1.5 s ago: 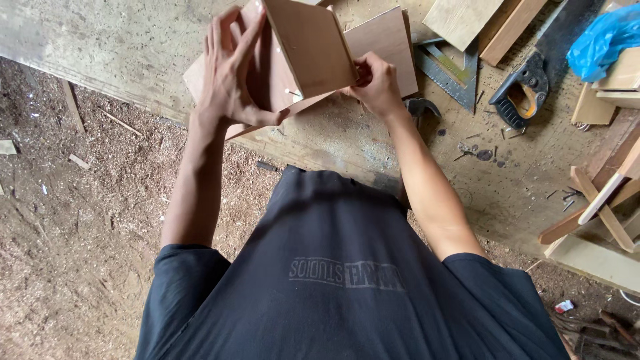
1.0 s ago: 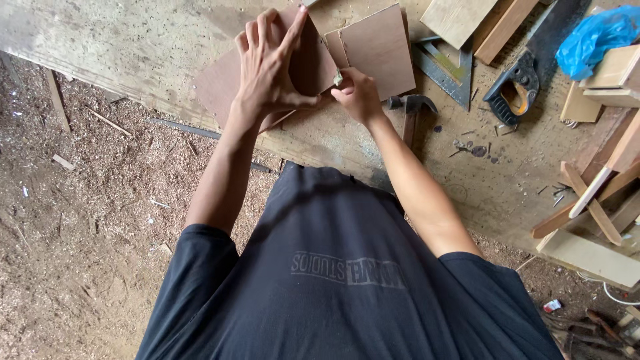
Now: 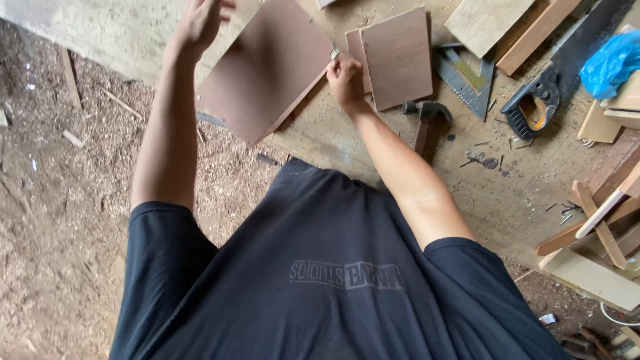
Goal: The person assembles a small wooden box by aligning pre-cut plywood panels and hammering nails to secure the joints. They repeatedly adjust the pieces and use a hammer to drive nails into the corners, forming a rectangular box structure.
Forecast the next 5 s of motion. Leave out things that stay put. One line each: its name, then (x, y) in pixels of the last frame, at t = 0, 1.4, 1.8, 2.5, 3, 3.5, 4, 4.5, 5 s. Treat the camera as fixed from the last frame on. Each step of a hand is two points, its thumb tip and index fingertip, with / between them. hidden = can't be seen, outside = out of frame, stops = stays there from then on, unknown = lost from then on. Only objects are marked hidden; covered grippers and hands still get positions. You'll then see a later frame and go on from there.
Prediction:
plywood box frame: (268, 72) (266, 94) (265, 86) (273, 72) (275, 83) (275, 84) (268, 81) (274, 77) (277, 76)
claw hammer with wooden handle: (420, 143) (420, 143) (420, 143) (420, 143) (420, 143) (420, 143) (427, 150) (434, 163) (448, 125)
right hand: (335, 59)/(332, 65) (334, 57)/(324, 49) (339, 56)/(328, 44) (340, 50)/(337, 35) (329, 43)/(335, 32) (326, 43)/(337, 30) (416, 130)/(447, 126) (428, 142)/(434, 135) (439, 113)/(447, 111)

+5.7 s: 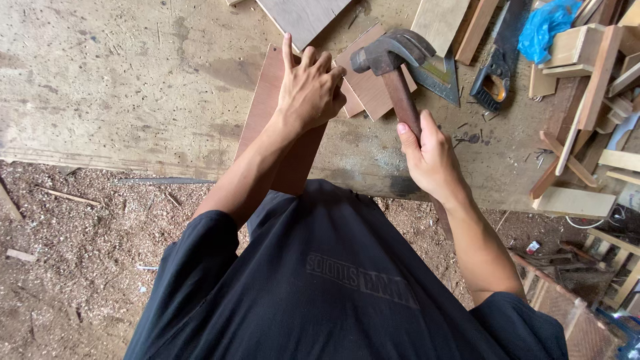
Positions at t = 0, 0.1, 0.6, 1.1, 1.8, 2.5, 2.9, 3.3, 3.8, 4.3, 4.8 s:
claw hammer with wooden handle: (408, 122) (405, 123) (402, 128) (420, 118) (417, 126) (403, 121) (405, 119) (398, 104) (379, 117) (387, 117) (395, 97)
left hand: (340, 96)/(338, 74) (342, 98)/(328, 74) (349, 100)/(326, 60) (342, 90)/(350, 69) (346, 98)/(338, 72) (330, 105)/(340, 70) (333, 98)/(325, 64) (340, 91)/(311, 49) (346, 95)/(312, 49) (347, 98)/(312, 47) (347, 92)/(306, 43)
right hand: (401, 127)/(407, 133) (397, 128)/(405, 134) (400, 126)/(407, 128) (414, 118)/(426, 123) (409, 125)/(413, 131) (400, 122)/(408, 129) (400, 121)/(408, 127) (397, 104)/(405, 104) (388, 105)/(395, 109) (397, 110)/(407, 105) (405, 95)/(418, 75)

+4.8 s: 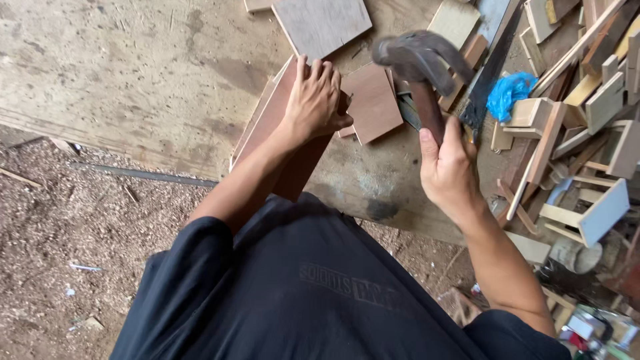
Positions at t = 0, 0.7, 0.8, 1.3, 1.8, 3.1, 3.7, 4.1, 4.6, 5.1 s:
plywood box frame: (290, 128) (293, 129) (291, 128) (275, 115) (260, 97) (260, 83) (252, 86) (251, 88) (248, 85) (314, 105)
claw hammer with wooden handle: (434, 130) (431, 139) (455, 124) (421, 151) (406, 160) (345, 128) (337, 129) (339, 131) (366, 142) (402, 132)
left hand: (355, 123)/(331, 73) (351, 127)/(328, 73) (352, 128)/(332, 75) (321, 151)/(341, 87) (332, 85)/(306, 72) (320, 79)/(310, 82) (315, 86)/(304, 89) (315, 86)/(304, 91) (293, 74)/(287, 78) (282, 66)/(281, 75)
right hand: (422, 134)/(432, 122) (421, 142)/(426, 146) (441, 132)/(447, 133) (415, 153)/(411, 159) (403, 152)/(395, 162) (341, 122)/(345, 126) (333, 129)/(336, 131) (335, 130)/(336, 134) (360, 141)/(358, 148) (397, 133)/(393, 141)

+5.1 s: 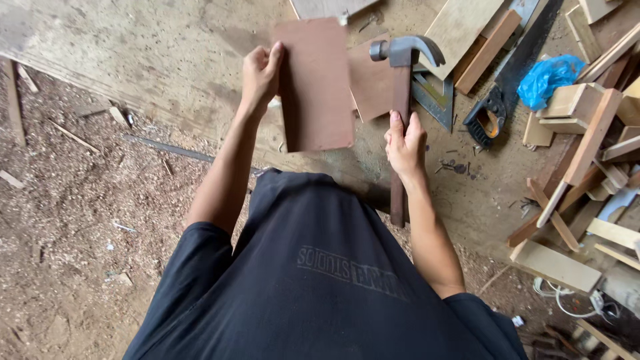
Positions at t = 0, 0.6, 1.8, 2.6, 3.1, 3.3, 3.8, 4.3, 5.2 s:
plywood box frame: (313, 86) (322, 89) (323, 89) (324, 92) (326, 95) (324, 95) (322, 96) (324, 98) (319, 102)
claw hammer with wooden handle: (401, 115) (417, 75) (412, 56) (395, 71) (481, 15) (403, 67) (401, 65) (401, 73) (399, 64)
left hand: (279, 44)/(281, 55) (348, 38)/(317, 15) (356, 71)/(315, 13) (346, 72)/(315, 18) (347, 70)/(310, 16) (341, 69)/(313, 10) (344, 73)/(311, 15) (347, 82)/(311, 19) (349, 89)/(308, 30)
right hand: (394, 115)/(391, 124) (409, 76)/(410, 85) (402, 67)/(414, 64) (394, 74)/(403, 72) (446, 34)/(442, 43) (395, 62)/(400, 70) (391, 63)/(400, 68) (396, 71)/(404, 74) (391, 67)/(399, 67)

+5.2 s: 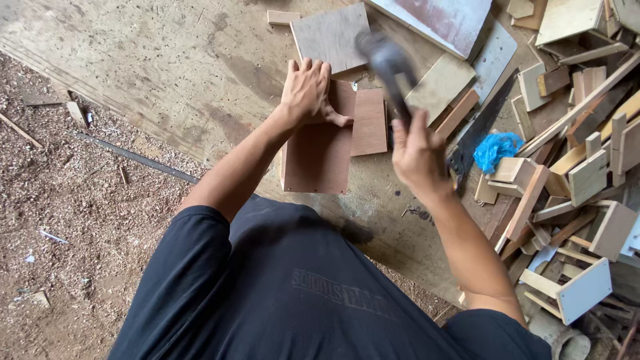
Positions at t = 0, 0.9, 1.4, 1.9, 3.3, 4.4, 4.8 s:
plywood box frame: (317, 135) (322, 134) (322, 137) (325, 138) (324, 141) (244, 128) (251, 142)
claw hammer with wooden handle: (406, 118) (416, 118) (402, 121) (391, 135) (397, 141) (382, 203) (388, 203)
left hand: (347, 128)/(317, 72) (345, 123)/(320, 70) (345, 125)/(320, 73) (331, 100)/(326, 71) (351, 113)/(324, 70) (194, 86)/(201, 78) (224, 109)/(225, 113)
right hand: (401, 119)/(404, 120) (404, 124)/(409, 122) (396, 123)/(402, 121) (386, 133)/(392, 132) (391, 137)/(394, 139) (378, 196)/(378, 202) (380, 194)/(382, 200)

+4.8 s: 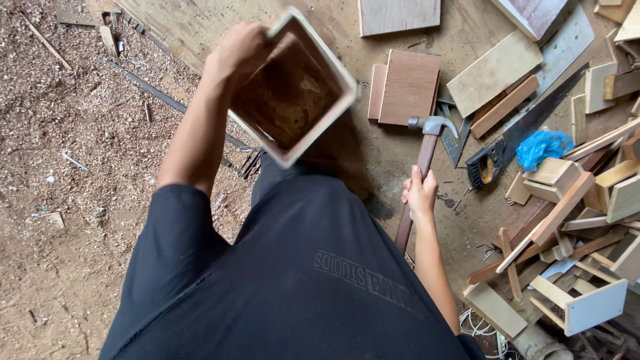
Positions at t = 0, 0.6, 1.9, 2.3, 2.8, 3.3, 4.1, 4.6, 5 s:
plywood box frame: (287, 88) (299, 76) (295, 74) (293, 69) (301, 67) (302, 60) (300, 63) (310, 57) (313, 93)
claw hammer with wooden handle: (420, 178) (408, 160) (388, 131) (386, 126) (396, 168) (383, 189) (378, 184) (396, 177) (396, 177)
left hand: (265, 45)/(264, 50) (358, 108)/(342, 100) (346, 102)/(338, 105) (346, 101)/(338, 105) (360, 92)/(364, 51) (357, 73)/(359, 48) (342, 101)/(334, 91) (316, 96)/(313, 92) (358, 62)/(345, 63)
right hand: (414, 167)/(414, 174) (401, 155)/(403, 161) (386, 128)/(388, 128) (383, 126)/(387, 128) (391, 162)/(388, 168) (376, 184)/(372, 189) (370, 185)/(372, 201) (350, 142)/(375, 116) (333, 133)/(360, 102)

